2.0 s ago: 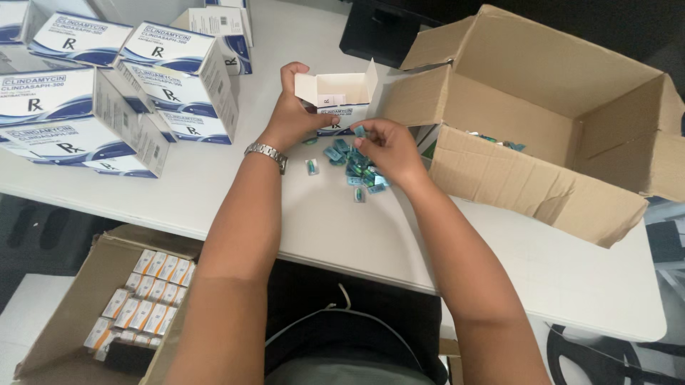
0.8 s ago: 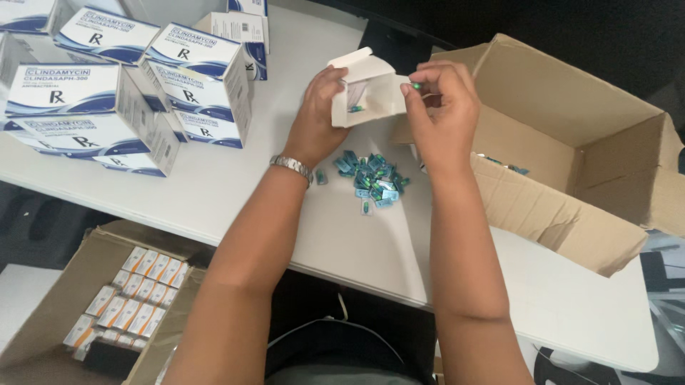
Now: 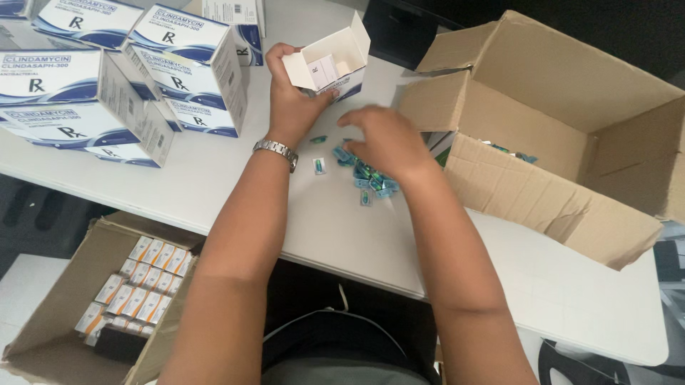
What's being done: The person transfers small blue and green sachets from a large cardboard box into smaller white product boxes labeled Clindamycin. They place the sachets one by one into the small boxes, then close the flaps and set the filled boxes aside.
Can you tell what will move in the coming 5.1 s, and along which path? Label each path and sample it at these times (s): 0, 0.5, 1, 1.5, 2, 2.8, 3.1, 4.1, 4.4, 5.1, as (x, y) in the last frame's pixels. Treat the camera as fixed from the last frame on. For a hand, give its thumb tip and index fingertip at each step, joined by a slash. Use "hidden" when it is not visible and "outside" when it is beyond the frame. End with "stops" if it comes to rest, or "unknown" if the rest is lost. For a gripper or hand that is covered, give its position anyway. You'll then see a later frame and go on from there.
open white and blue Clindamycin box: (333, 67) (342, 75) (362, 98) (369, 97) (338, 64) (349, 86) (356, 76) stops
small blue-green sachet: hidden (352, 142) (386, 96) hidden hidden hidden hidden hidden hidden hidden
left hand: (338, 92)/(295, 50) (343, 101)/(307, 56) (355, 125)/(335, 69) (358, 123)/(337, 71) (338, 93)/(300, 43) (344, 111)/(306, 37) (340, 119)/(298, 21) (330, 183)/(345, 141) (347, 177)/(358, 151) (354, 137)/(361, 123)
right hand: (349, 149)/(343, 123) (349, 153)/(343, 142) (387, 97)/(391, 86) (396, 77)/(400, 76) (388, 82)/(388, 69) (352, 147)/(352, 135) (355, 139)/(349, 132) (391, 189)/(379, 132) (376, 187)/(372, 143) (390, 143)/(384, 136)

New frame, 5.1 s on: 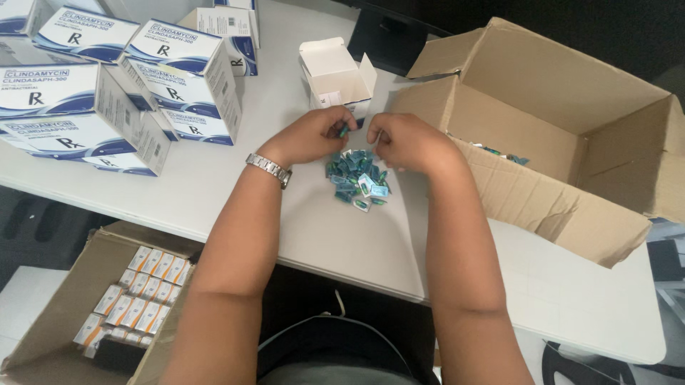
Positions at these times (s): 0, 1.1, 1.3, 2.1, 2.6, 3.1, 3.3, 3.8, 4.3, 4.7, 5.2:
small blue-green sachet: hidden (370, 139) (371, 141) (328, 84) hidden hidden hidden hidden hidden hidden hidden
small blue-green sachet: hidden hidden hidden hidden (367, 120) (318, 81) hidden hidden hidden hidden hidden
small blue-green sachet: hidden hidden hidden hidden hidden hidden hidden (355, 143) (330, 84) hidden hidden
left hand: (345, 145)/(352, 131) (360, 127)/(353, 121) (370, 135)/(369, 131) (324, 84)/(322, 78) (371, 133)/(365, 119) (318, 88)/(312, 76) (323, 93)/(317, 67) (356, 137)/(361, 119) (334, 93)/(330, 84) (338, 83)/(340, 58) (349, 157)/(350, 143)
right hand: (380, 150)/(375, 143) (380, 139)/(379, 128) (380, 134)/(380, 126) (377, 135)/(375, 121) (372, 117)/(376, 109) (365, 156)/(354, 135) (367, 172)/(353, 149) (364, 146)/(362, 144) (362, 130)/(358, 114) (348, 182)/(344, 147) (363, 165)/(363, 163)

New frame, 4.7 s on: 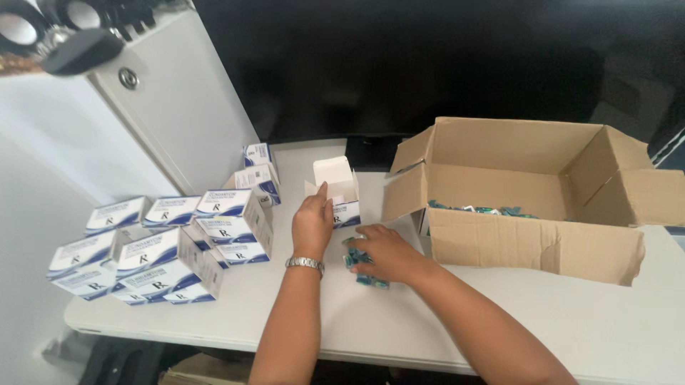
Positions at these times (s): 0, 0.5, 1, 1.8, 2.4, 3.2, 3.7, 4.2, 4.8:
small blue-green sachet: hidden hidden hidden hidden hidden hidden (358, 252) (353, 224) (358, 227)
left hand: (329, 201)/(327, 185) (353, 252)/(352, 240) (356, 261)/(351, 253) (352, 247)/(353, 244) (327, 206)/(329, 200) (358, 226)/(360, 218) (320, 206)/(321, 199) (356, 231)/(358, 222) (356, 230)/(353, 229)
right hand: (356, 271)/(346, 245) (367, 255)/(367, 253) (366, 235)/(366, 233) (362, 235)/(362, 232) (356, 243)/(356, 240) (364, 224)/(364, 218) (355, 261)/(353, 250) (358, 233)/(357, 230) (361, 222)/(359, 223)

